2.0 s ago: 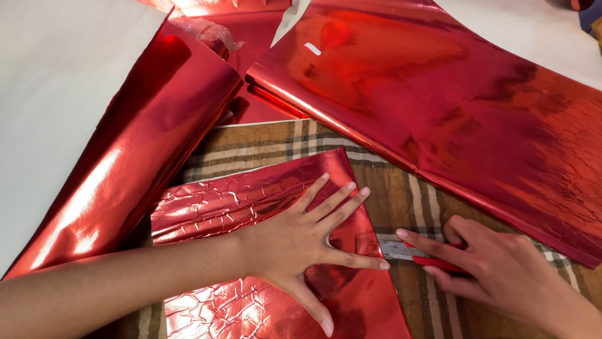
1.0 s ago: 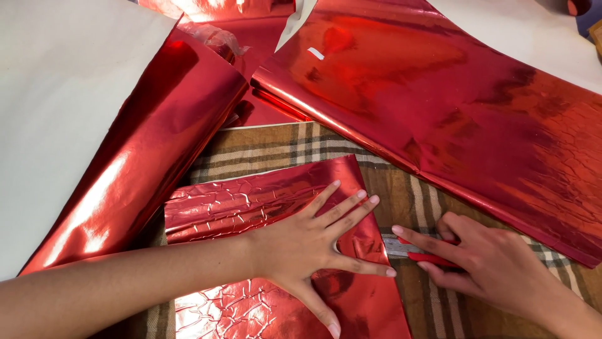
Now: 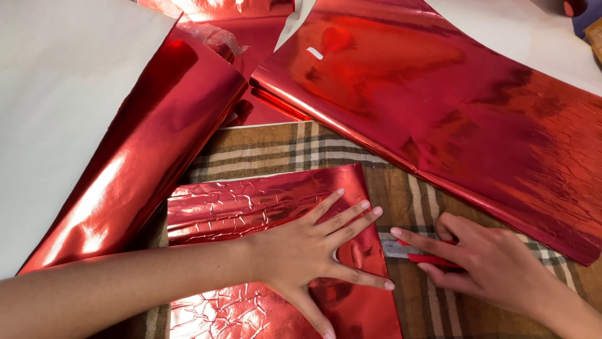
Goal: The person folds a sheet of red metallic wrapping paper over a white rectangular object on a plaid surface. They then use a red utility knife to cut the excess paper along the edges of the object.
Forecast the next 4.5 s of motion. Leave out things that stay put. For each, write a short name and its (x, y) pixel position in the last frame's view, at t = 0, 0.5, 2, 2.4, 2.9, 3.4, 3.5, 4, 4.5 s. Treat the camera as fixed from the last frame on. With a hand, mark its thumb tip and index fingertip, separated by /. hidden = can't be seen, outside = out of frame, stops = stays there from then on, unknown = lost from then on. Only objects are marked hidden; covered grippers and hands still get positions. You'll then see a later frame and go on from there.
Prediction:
red utility knife: (424, 255) (427, 252) (429, 243) (428, 241) (429, 237) (426, 231) (429, 229) (425, 232) (425, 234)
left hand: outside/(393, 282) outside/(394, 287) (322, 312)/(383, 246) (324, 312)/(383, 250) (323, 313)/(384, 252) (323, 312)/(383, 252) (323, 313)/(383, 252) (321, 316)/(384, 256) (341, 327)/(384, 243)
right hand: (426, 265)/(400, 229) (428, 263)/(403, 226) (431, 253)/(407, 216) (426, 251)/(406, 214) (430, 246)/(407, 208) (425, 241)/(407, 203) (428, 241)/(408, 202) (421, 240)/(404, 203) (422, 243)/(405, 202)

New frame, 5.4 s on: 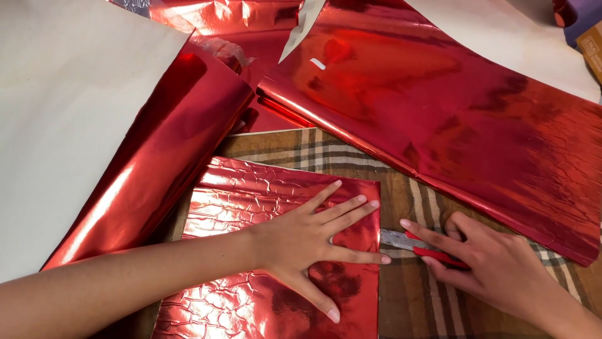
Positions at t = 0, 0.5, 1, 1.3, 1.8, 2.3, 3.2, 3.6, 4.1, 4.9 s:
red utility knife: (428, 250) (426, 243) (432, 237) (432, 235) (429, 241) (427, 237) (427, 234) (433, 230) (431, 223) (430, 219)
left hand: (329, 323)/(390, 258) (327, 325)/(390, 259) (327, 324)/(388, 259) (326, 326)/(387, 260) (332, 308)/(384, 240) (325, 311)/(387, 243) stops
right hand: (427, 260)/(406, 218) (425, 255)/(407, 213) (432, 249)/(410, 207) (432, 247)/(410, 203) (431, 252)/(408, 213) (429, 247)/(408, 209) (431, 246)/(409, 205) (437, 242)/(414, 201) (435, 235)/(413, 194) (432, 228)/(414, 191)

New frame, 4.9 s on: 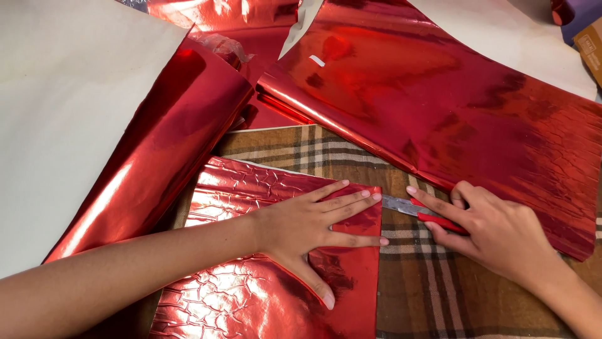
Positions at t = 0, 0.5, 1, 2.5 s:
red utility knife: (430, 215) (425, 211) (428, 211) (447, 151)
folded red metallic paper sheet: (277, 267) (276, 268) (275, 268) (304, 277)
left hand: (323, 309)/(388, 241) (324, 309)/(387, 241) (322, 309)/(386, 241) (347, 203)/(345, 139)
right hand: (431, 224)/(413, 188) (424, 218)/(410, 183) (429, 221)/(416, 184) (358, 213)/(358, 160)

